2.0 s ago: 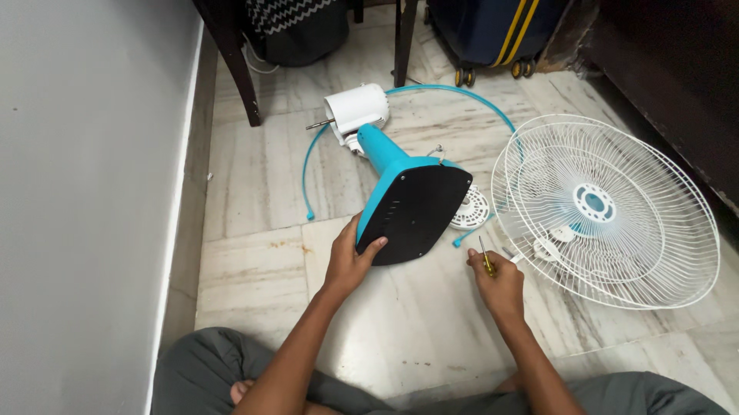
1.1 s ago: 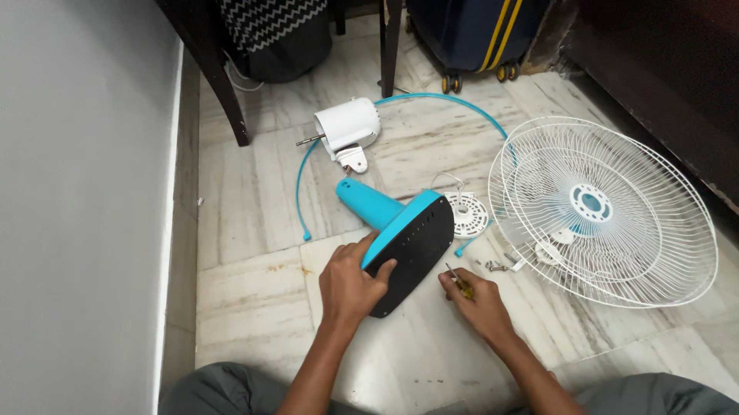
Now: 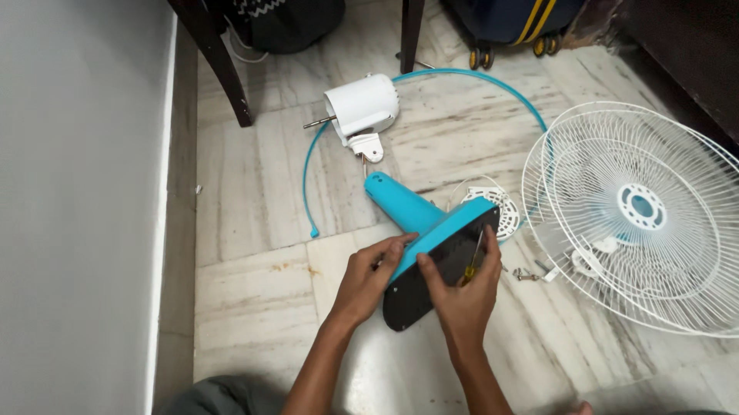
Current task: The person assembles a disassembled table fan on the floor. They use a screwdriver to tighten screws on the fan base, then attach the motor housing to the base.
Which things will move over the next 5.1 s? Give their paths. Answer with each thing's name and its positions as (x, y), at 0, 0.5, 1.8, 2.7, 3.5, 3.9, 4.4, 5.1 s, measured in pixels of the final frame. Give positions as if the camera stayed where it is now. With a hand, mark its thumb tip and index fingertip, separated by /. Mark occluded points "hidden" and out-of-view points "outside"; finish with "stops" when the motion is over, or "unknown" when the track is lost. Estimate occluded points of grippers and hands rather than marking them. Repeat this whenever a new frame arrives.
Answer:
turquoise fan base with stand: (432, 244) (431, 242) (425, 237) (407, 260) (418, 257) (422, 260) (422, 263) (414, 266)
white fan motor housing: (361, 107) (361, 107) (347, 127) (226, 237) (208, 262) (195, 278) (184, 280) (182, 282)
yellow-handled screwdriver: (471, 267) (460, 271) (452, 263) (444, 272) (457, 266) (459, 267) (460, 276) (459, 283)
left hand: (402, 243)/(414, 242) (371, 191)/(383, 202) (314, 149)/(310, 158) (221, 276)/(237, 281) (218, 290)/(235, 289) (223, 291)/(235, 302) (194, 284)/(207, 291) (184, 267)/(193, 281)
right hand: (421, 256)/(491, 229) (418, 257)/(477, 223) (418, 258)/(475, 228) (430, 279)/(447, 237) (447, 281)/(454, 234) (450, 286)/(454, 235) (452, 291)/(460, 240) (440, 285)/(451, 242)

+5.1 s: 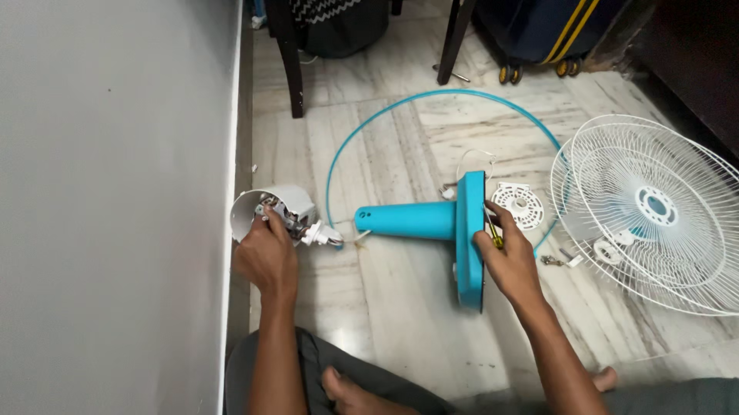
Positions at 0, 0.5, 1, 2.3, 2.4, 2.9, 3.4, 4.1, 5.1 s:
turquoise fan base with stand: (453, 227) (444, 211) (444, 211) (444, 211) (444, 211) (444, 211) (452, 212) (487, 232) (487, 245)
white fan motor housing: (275, 214) (280, 192) (289, 191) (312, 226) (307, 224) (301, 223) stops
yellow-handled screwdriver: (495, 235) (406, 226) (334, 219) (352, 229) (349, 228) (349, 229) (401, 225) (420, 239) (420, 243)
left hand: (271, 208)/(272, 223) (284, 173)/(284, 193) (302, 171)/(295, 191) (311, 199)/(318, 192) (304, 196)/(310, 199) (290, 187)/(297, 183) (288, 189)/(295, 196) (274, 190)/(283, 187) (288, 195)/(294, 202)
right hand: (480, 235)/(489, 203) (438, 211)/(439, 187) (315, 235)/(331, 219) (348, 246)/(352, 232) (346, 241)/(348, 223) (346, 237)/(345, 211) (414, 239)/(409, 202) (433, 242)/(426, 213) (419, 272)/(420, 238)

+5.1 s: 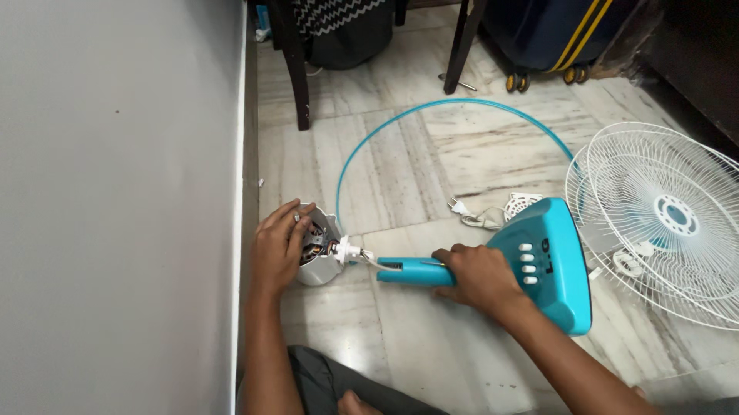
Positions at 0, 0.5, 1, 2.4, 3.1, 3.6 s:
turquoise fan base with stand: (514, 269) (506, 265) (505, 261) (499, 250) (502, 238) (501, 233)
white fan motor housing: (314, 244) (315, 245) (317, 246) (314, 253) (325, 231) (327, 231)
left hand: (304, 217)/(310, 224) (302, 214)/(310, 207) (292, 211)/(302, 203) (311, 287)/(322, 273) (319, 277)/(334, 270) (377, 244)/(392, 259)
right hand: (439, 294)/(438, 258) (431, 286)/(434, 253) (426, 276)/(429, 244) (446, 261)/(430, 234) (453, 252)/(440, 231) (441, 258)/(450, 235)

